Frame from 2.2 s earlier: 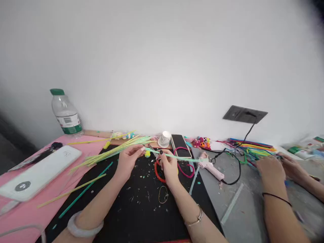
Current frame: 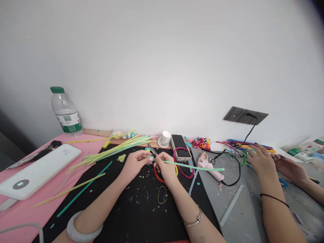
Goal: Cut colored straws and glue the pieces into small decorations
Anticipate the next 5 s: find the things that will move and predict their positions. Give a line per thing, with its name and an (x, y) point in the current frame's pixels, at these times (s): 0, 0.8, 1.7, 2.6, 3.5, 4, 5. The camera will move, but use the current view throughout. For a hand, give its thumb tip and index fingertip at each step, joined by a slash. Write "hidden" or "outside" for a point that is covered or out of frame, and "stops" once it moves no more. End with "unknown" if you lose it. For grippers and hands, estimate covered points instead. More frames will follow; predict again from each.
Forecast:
long mint green pipe cleaner: (187, 167) (188, 167) (186, 164) (185, 168) (186, 165) (186, 163) (183, 161)
left hand: (152, 159)/(152, 155) (154, 157)/(153, 154) (153, 159)/(150, 161) (152, 155)/(147, 165) stops

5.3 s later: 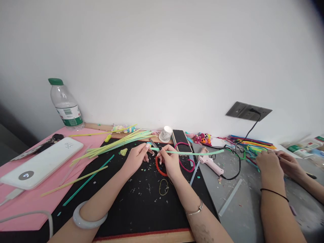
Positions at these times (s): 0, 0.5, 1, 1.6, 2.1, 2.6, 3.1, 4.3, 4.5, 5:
long mint green pipe cleaner: (186, 153) (184, 154) (186, 157) (181, 146) (180, 149) (184, 151) (184, 149) (177, 149) (175, 149) (178, 152)
left hand: (150, 146)/(152, 153) (151, 148)/(147, 156) (153, 154)/(154, 156) (154, 155)/(154, 156) (154, 151)/(153, 150) (156, 153)/(154, 156) (157, 153)/(154, 157) (159, 162)/(151, 164) (159, 164)/(151, 166) (158, 157)/(151, 162)

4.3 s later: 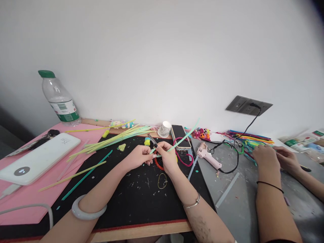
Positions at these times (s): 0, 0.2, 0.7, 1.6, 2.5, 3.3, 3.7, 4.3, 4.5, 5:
long mint green pipe cleaner: (176, 144) (174, 144) (177, 147) (178, 146) (181, 150) (181, 149) (182, 151) (179, 147) (179, 147) (178, 144)
left hand: (158, 157)/(149, 159) (158, 159)/(150, 161) (156, 152)/(149, 157) (153, 147)/(151, 149) (151, 144)/(149, 147) (151, 149)/(152, 147) (149, 147)/(151, 145) (150, 147)/(153, 144) (151, 147)/(153, 146) (149, 145)/(150, 148)

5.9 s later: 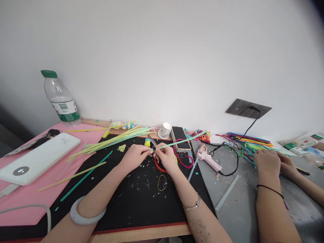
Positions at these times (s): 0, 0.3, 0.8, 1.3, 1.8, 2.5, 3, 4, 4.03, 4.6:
long mint green pipe cleaner: (178, 142) (177, 140) (171, 141) (173, 140) (171, 142) (169, 141) (168, 138) (147, 117) (146, 117) (140, 121)
red and yellow handled scissors: (157, 153) (157, 153) (157, 153) (157, 153) (157, 153) (157, 153) (157, 153) (164, 151) (163, 150) (160, 154)
left hand: (151, 151)/(152, 156) (151, 151)/(151, 157) (157, 155)/(153, 160) (156, 156)/(154, 162) (158, 156)/(152, 164) (157, 153)/(154, 161) (154, 147)/(154, 154) (136, 136)/(138, 141) (135, 136)/(138, 141) (131, 138)/(134, 143)
right hand: (154, 147)/(155, 151) (157, 146)/(158, 151) (158, 145)/(159, 151) (153, 150)/(158, 158) (157, 146)/(161, 155) (157, 145)/(160, 154) (159, 144)/(159, 152) (168, 157)/(169, 154) (167, 157)/(170, 154) (155, 160)/(165, 162)

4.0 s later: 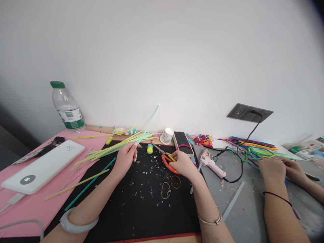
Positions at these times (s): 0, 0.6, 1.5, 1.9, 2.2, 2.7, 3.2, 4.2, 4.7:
long mint green pipe cleaner: (149, 124) (143, 128) (151, 138) (153, 136) (153, 136) (152, 142) (152, 142) (164, 149) (177, 153)
red and yellow handled scissors: (167, 156) (163, 160) (159, 164) (159, 164) (159, 165) (161, 161) (165, 156) (161, 156) (161, 156)
short folded mint pipe cleaner piece: hidden hidden hidden hidden hidden (139, 150) (143, 161) (143, 161) (144, 159)
left hand: (138, 143)/(141, 147) (135, 145)/(138, 150) (142, 150)/(144, 156) (142, 150)/(143, 156) (141, 150)/(143, 157) (139, 151)/(140, 157) (141, 151)/(141, 152) (140, 149)/(140, 160) (145, 158)/(140, 157)
right hand: (171, 163)/(173, 160) (159, 167)/(168, 168) (157, 170)/(166, 172) (156, 170)/(166, 172) (160, 171)/(168, 172) (161, 166)/(168, 169) (165, 160)/(172, 164) (159, 158)/(159, 153) (166, 151)/(165, 155)

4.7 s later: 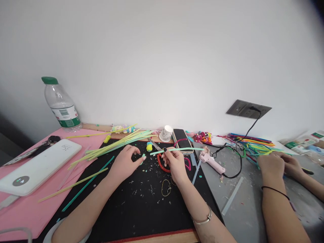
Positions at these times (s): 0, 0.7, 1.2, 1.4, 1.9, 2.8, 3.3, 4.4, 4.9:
long mint green pipe cleaner: (177, 150) (172, 153) (173, 154) (173, 155) (173, 155) (172, 159) (172, 159) (172, 159) (169, 162)
short folded mint pipe cleaner piece: (143, 157) (150, 160) (151, 158) (151, 159) (150, 155) (145, 155) (143, 154) (143, 154) (140, 154)
left hand: (143, 157)/(139, 156) (149, 161)/(147, 157) (147, 157)/(148, 157) (148, 159)/(149, 159) (152, 158)/(152, 153) (151, 155)/(152, 159) stops
right hand: (165, 149)/(164, 153) (158, 154)/(160, 155) (157, 155)/(159, 156) (156, 156)/(157, 156) (158, 154)/(160, 155) (154, 156)/(155, 157) (153, 156)/(153, 158) (152, 157)/(153, 158) (150, 158)/(150, 160)

